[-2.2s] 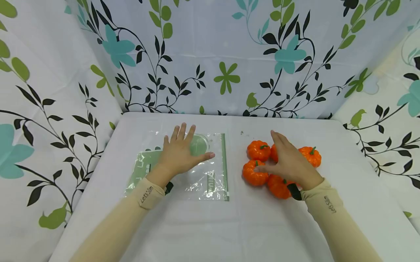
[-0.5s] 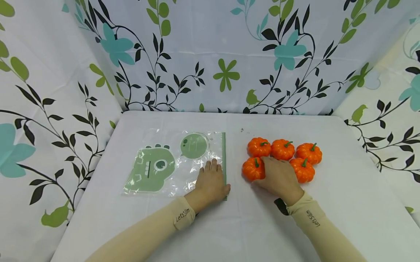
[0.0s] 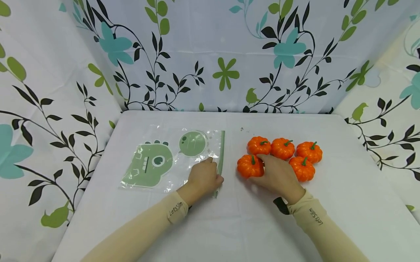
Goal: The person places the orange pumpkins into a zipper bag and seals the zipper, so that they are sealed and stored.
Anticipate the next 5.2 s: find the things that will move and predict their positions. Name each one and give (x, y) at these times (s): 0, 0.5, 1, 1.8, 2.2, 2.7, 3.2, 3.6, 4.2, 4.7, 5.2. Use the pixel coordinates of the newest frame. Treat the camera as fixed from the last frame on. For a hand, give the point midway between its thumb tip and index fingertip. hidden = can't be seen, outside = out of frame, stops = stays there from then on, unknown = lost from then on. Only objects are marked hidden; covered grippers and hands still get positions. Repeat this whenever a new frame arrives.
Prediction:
clear zipper bag with green dinosaur print: (176, 161) (174, 154) (178, 153) (181, 147) (182, 147) (184, 146) (179, 149) stops
small orange pumpkin: (250, 167) (244, 157) (229, 153) (223, 163) (221, 164) (214, 161) (207, 157) (204, 157) (191, 154) stops
left hand: (212, 175) (205, 170) (207, 164) (211, 158) (209, 156) (215, 162) stops
right hand: (251, 167) (242, 157) (229, 153) (219, 162) (217, 164) (214, 166) (218, 158) (216, 162) (211, 162) (235, 159) (262, 157)

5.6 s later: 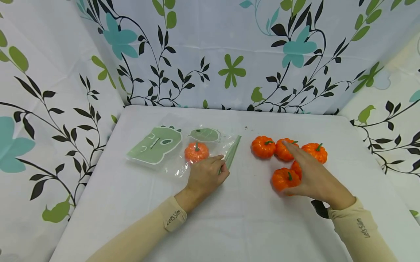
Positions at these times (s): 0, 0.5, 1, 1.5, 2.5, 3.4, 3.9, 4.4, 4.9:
small orange pumpkin: (197, 153) (197, 153) (197, 153) (197, 153) (197, 153) (197, 153) (187, 155) (188, 155) (179, 152)
small orange pumpkin: (285, 181) (286, 181) (286, 182) (270, 178) (233, 162) (224, 162) (209, 160) (211, 159) (201, 157)
right hand: (277, 166) (279, 176) (282, 180) (267, 177) (228, 161) (220, 166) (213, 158) (229, 165) (220, 167)

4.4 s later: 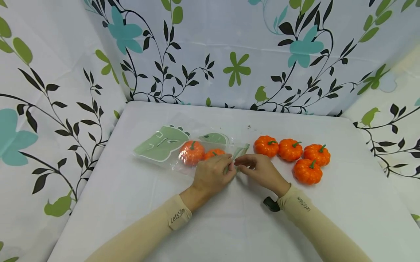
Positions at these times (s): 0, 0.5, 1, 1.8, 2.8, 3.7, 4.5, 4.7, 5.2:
small orange pumpkin: (192, 153) (182, 150) (177, 149) stops
small orange pumpkin: (215, 158) (205, 156) (202, 154) (196, 152) stops
small orange pumpkin: (266, 146) (266, 146) (266, 146) (266, 146) (266, 147) (259, 150) (231, 152) (227, 152) (220, 148)
right hand: (232, 164) (224, 166) unknown

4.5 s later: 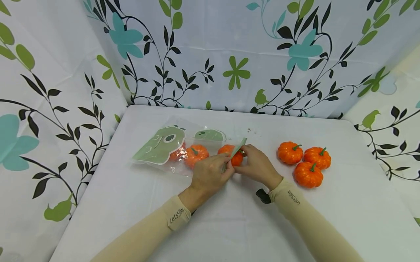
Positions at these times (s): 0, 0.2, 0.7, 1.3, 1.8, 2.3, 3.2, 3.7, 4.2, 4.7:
small orange pumpkin: (230, 155) (227, 155) (220, 151) (220, 151) (210, 141) (208, 139) (202, 136) stops
right hand: (229, 158) (226, 157) (220, 151) (230, 162) (219, 157) unknown

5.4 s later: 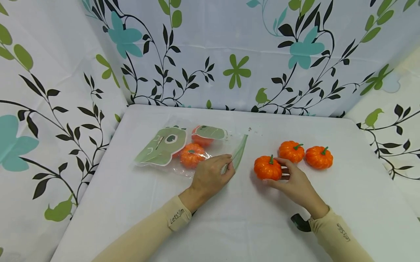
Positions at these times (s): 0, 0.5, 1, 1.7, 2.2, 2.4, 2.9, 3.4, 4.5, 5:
small orange pumpkin: (202, 137) (202, 137) (202, 137) (202, 137) (202, 137) (202, 137) (202, 137) (189, 131) stops
small orange pumpkin: (268, 168) (240, 164) (231, 160) (220, 150) (220, 151) (220, 151) (218, 148) (209, 140) stops
right hand: (266, 169) (236, 163) (229, 161) (220, 150) (224, 150) (231, 155) (230, 162) (218, 152) (286, 142) (291, 149)

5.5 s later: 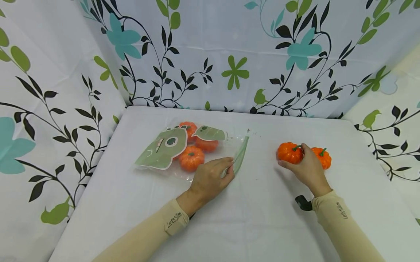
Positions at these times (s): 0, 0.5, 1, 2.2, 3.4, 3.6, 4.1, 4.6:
small orange pumpkin: (289, 154) (287, 153) (284, 154) (240, 159) (223, 151) (223, 151) (221, 151) (218, 147)
right hand: (287, 152) (285, 153) (282, 156) (240, 160) (223, 151) unknown

